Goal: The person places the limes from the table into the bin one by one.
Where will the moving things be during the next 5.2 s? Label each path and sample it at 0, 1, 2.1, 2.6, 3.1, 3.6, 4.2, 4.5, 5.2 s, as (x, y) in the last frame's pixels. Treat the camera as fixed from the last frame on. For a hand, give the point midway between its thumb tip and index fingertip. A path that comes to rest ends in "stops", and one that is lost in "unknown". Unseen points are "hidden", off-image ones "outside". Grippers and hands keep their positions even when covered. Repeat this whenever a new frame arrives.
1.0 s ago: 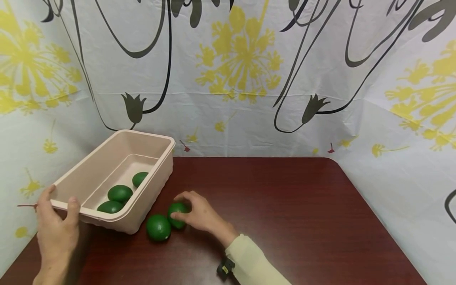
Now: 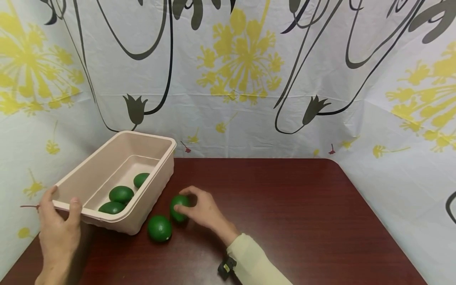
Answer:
green lime: (180, 208) (178, 194) (169, 191) (165, 189) (160, 185) (154, 183) (149, 182) (147, 181) (143, 179)
right hand: (181, 200) (179, 188) (170, 185) (166, 183) (161, 180) (156, 179) (151, 177) (150, 176) (146, 173)

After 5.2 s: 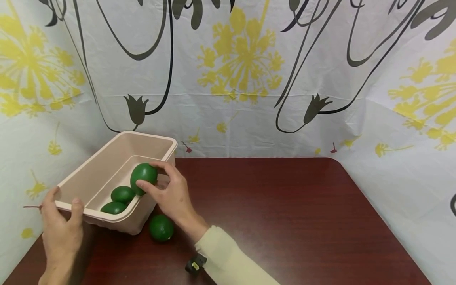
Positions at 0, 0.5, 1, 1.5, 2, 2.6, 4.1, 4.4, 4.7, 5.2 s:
right hand: (147, 173) (145, 171) (144, 169) (145, 177) (154, 181) (162, 188) (160, 219) (160, 221) (159, 225) (162, 219)

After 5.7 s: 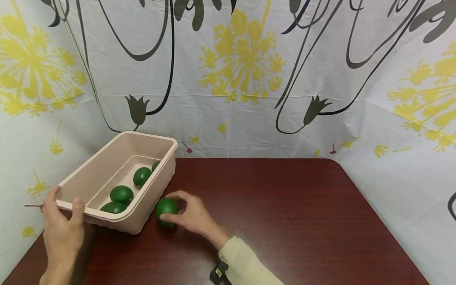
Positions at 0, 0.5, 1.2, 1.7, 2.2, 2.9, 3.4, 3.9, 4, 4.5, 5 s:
green lime: (167, 212) (169, 203) (170, 198) (168, 194) (167, 189) (164, 185) (159, 182) (158, 181) (158, 181) (154, 182) (150, 182)
right hand: (166, 208) (170, 198) (171, 193) (170, 189) (169, 185) (166, 181) (163, 178) (161, 178) (160, 178) (158, 179) (154, 178)

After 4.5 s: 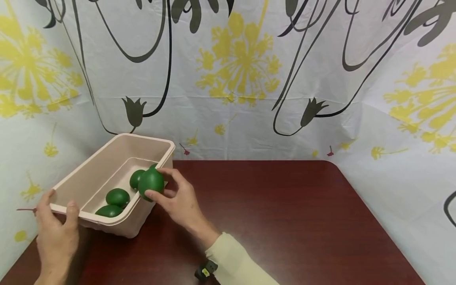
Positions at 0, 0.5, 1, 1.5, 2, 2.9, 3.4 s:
green lime: (151, 184) (147, 184) (143, 182) (141, 181) (139, 179) (139, 187) (139, 187)
right hand: (155, 181) (151, 180) (148, 178) (144, 177) (143, 174) (155, 177) (175, 180)

